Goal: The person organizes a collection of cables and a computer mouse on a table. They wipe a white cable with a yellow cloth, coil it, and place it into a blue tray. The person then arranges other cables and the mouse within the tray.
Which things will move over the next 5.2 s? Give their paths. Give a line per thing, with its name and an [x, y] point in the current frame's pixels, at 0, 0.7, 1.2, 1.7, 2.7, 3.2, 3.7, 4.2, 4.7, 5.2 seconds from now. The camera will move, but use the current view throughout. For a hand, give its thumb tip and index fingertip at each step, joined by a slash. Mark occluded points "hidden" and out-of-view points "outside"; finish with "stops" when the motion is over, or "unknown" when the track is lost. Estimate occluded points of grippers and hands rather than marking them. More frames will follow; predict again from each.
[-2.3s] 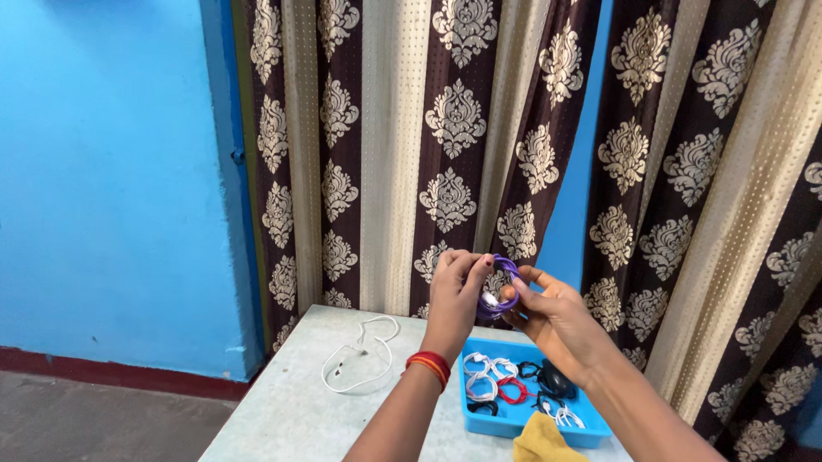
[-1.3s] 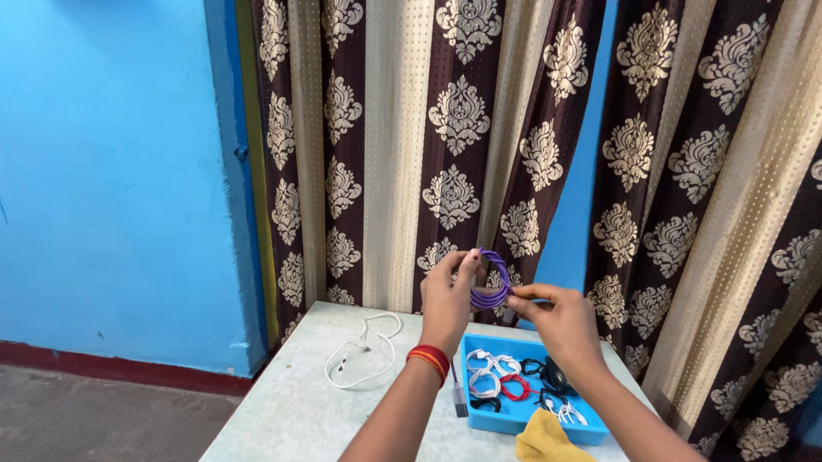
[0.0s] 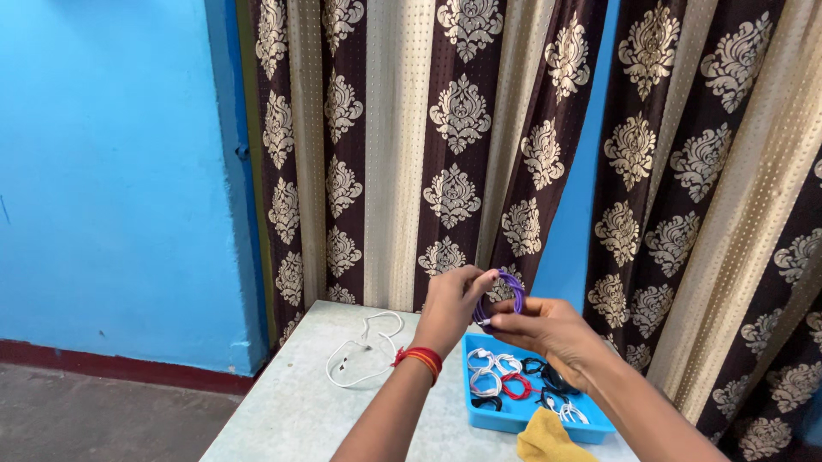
purple cable: [502, 298] [502, 305] [515, 301] [498, 297] [480, 307] [499, 301] [509, 297] [520, 287] [514, 291] [505, 288]
left hand: [497, 272]/[487, 278] [479, 306]/[466, 309] [490, 301]/[497, 297] [489, 292]/[455, 272] [471, 309]/[468, 304] [475, 298]/[467, 314] [486, 292]/[485, 317] [495, 301]/[500, 304] [499, 297]/[473, 282] [500, 301]/[501, 299]
right hand: [500, 317]/[494, 314] [503, 325]/[501, 324] [517, 318]/[510, 319] [503, 313]/[497, 312] [489, 321]/[487, 320] [511, 312]/[505, 312] [515, 311]/[510, 310] [522, 303]/[517, 302] [518, 305]/[509, 304] [517, 299]/[505, 299]

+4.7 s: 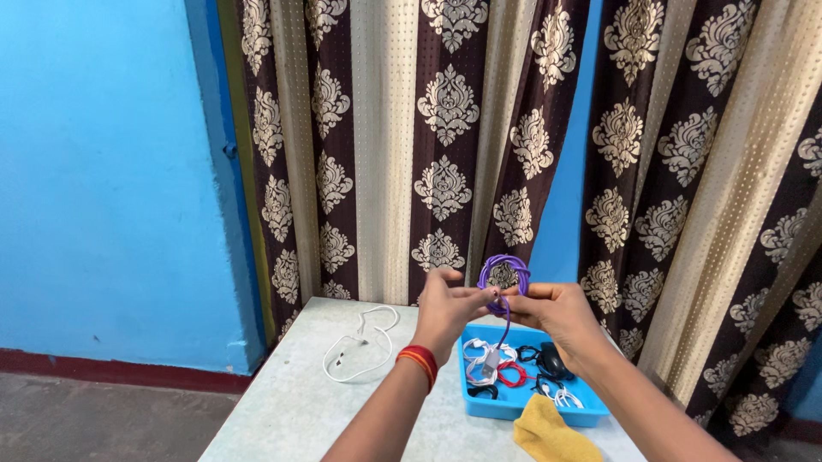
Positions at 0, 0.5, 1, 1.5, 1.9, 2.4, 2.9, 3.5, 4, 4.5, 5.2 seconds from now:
purple cable: [503, 282] [494, 280] [458, 268] [496, 283] [495, 286] [514, 294] [491, 269] [465, 268] [501, 293] [519, 299] [511, 330]
left hand: [488, 289]/[462, 275] [490, 293]/[491, 291] [452, 281]/[453, 280] [495, 298]/[492, 296] [489, 299]/[485, 295] [504, 310]/[503, 304] [484, 282]/[488, 282] [462, 280]/[462, 280] [495, 308]/[491, 304] [509, 311]/[506, 305] [501, 338]/[492, 336]
right hand: [508, 296]/[498, 295] [507, 291]/[495, 291] [510, 296]/[505, 287] [499, 280]/[514, 262] [507, 292]/[509, 284] [511, 295]/[520, 285] [498, 322]/[493, 307] [507, 305]/[501, 276] [512, 301]/[513, 289] [530, 292]/[557, 269] [519, 325]/[521, 321]

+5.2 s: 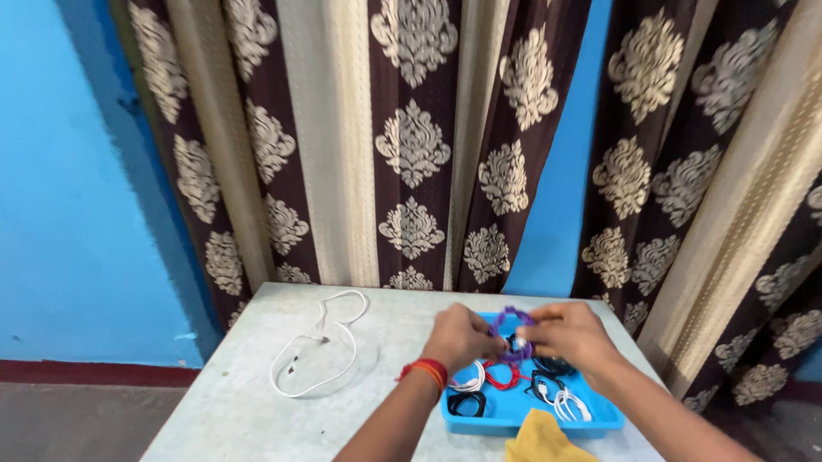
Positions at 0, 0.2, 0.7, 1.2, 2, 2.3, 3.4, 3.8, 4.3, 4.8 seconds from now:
purple cable: [512, 335] [516, 354] [513, 386] [512, 386] [522, 400] [516, 389] [513, 382] [517, 386] stops
left hand: [501, 346]/[490, 343] [506, 366]/[496, 365] [506, 401]/[488, 387] [501, 400]/[491, 386] [512, 399]/[507, 392] [509, 380]/[504, 380] [485, 393]/[494, 387] [488, 400]/[494, 388] [498, 410]/[502, 391] [449, 355]/[444, 344]
right hand: [522, 329]/[525, 323] [526, 355]/[527, 350] [531, 392]/[527, 375] [532, 395]/[515, 371] [542, 387]/[527, 372] [540, 383]/[529, 374] [524, 387]/[520, 374] [536, 401]/[531, 393] [538, 395]/[529, 389] [508, 359]/[497, 353]

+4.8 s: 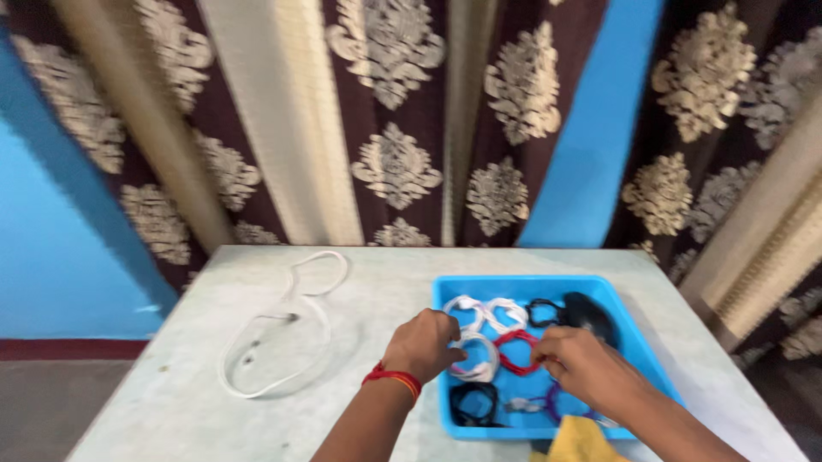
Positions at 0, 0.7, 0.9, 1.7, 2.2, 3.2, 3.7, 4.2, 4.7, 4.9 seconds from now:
long white cable: [285, 326] [292, 319] [322, 328] [498, 371] [552, 397] [589, 413] [552, 417] outside hidden hidden
yellow cloth: [581, 443] [581, 443] [581, 443] [581, 443] [581, 443] [572, 461] outside [694, 371] [733, 369] [745, 421]
left hand: [462, 359]/[454, 342] [325, 373]/[317, 372] [337, 362]/[324, 397] [372, 361]/[358, 361] [401, 350]/[382, 355] [447, 353]/[434, 356] [476, 385]/[480, 345] [634, 276]/[665, 245] [621, 202]/[622, 198] [710, 242]/[720, 215]
right hand: [545, 362]/[530, 354] [334, 366]/[333, 339] [350, 344]/[349, 327] [635, 341]/[631, 324] [666, 383]/[673, 359] outside/[588, 441] outside/[612, 460] [711, 366]/[675, 228] outside unknown

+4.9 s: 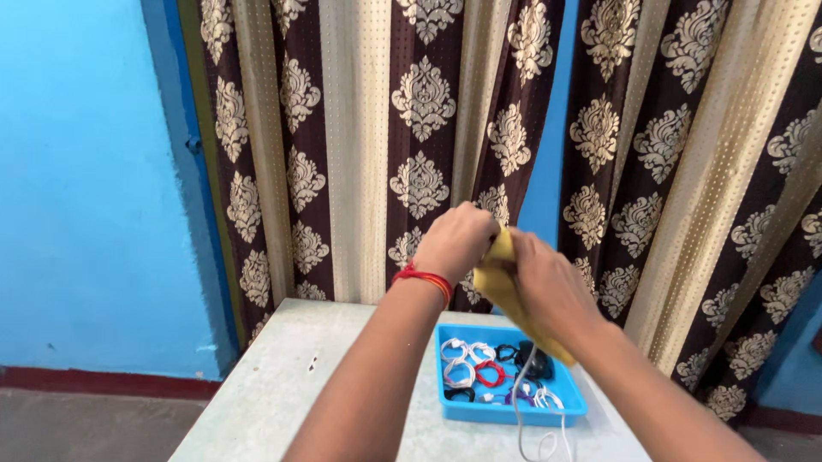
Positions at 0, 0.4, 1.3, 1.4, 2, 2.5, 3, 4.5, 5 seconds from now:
long white cable: [519, 385] [557, 393] [510, 226] [511, 217] [570, 399] [494, 269] [504, 247] [461, 379] [505, 267]
yellow cloth: [507, 289] [509, 276] [558, 277] [556, 272] [516, 287] [539, 302] [556, 287] [525, 286] [570, 294]
left hand: [484, 239]/[488, 236] [476, 239]/[477, 239] [453, 272]/[452, 270] [459, 266]/[460, 255] [476, 247]/[484, 247] [461, 271]/[474, 273] [457, 259]/[469, 255] [467, 264]/[474, 265] [452, 269]/[454, 269]
right hand: [510, 261]/[509, 230] [514, 259]/[509, 244] [555, 249]/[557, 227] [551, 243]/[558, 223] [507, 273]/[503, 251] [518, 294]/[533, 273] [558, 268]/[549, 242] [508, 276]/[509, 255] [573, 278]/[559, 264]

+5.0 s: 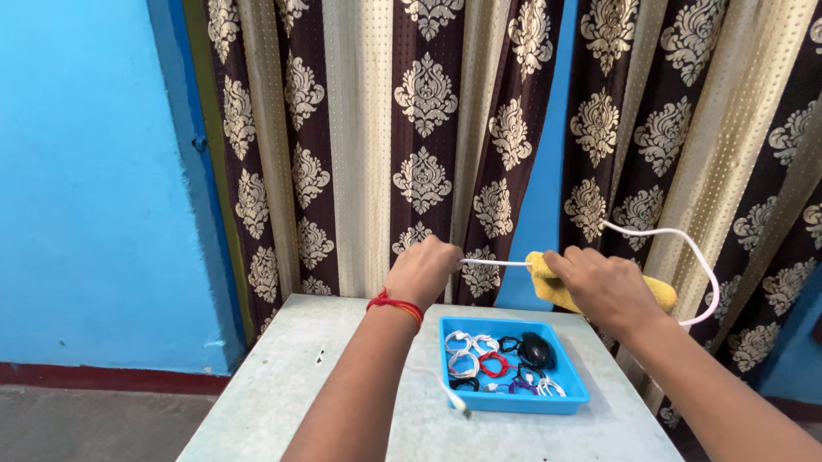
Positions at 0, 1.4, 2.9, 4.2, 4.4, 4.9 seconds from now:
long white cable: [503, 263] [513, 261] [493, 257] [456, 362] [512, 265] [500, 256]
yellow cloth: [565, 287] [573, 286] [543, 288] [534, 284] [540, 289] [558, 293]
left hand: [452, 265]/[454, 265] [487, 264]/[485, 265] [475, 262]/[474, 263] [489, 267]/[501, 266] [500, 269]/[504, 267] [463, 261]/[471, 259]
right hand: [569, 273]/[556, 260] [582, 278]/[569, 262] [538, 277]/[536, 262] [528, 281]/[534, 255] [546, 280]/[543, 261] [569, 283]/[564, 271]

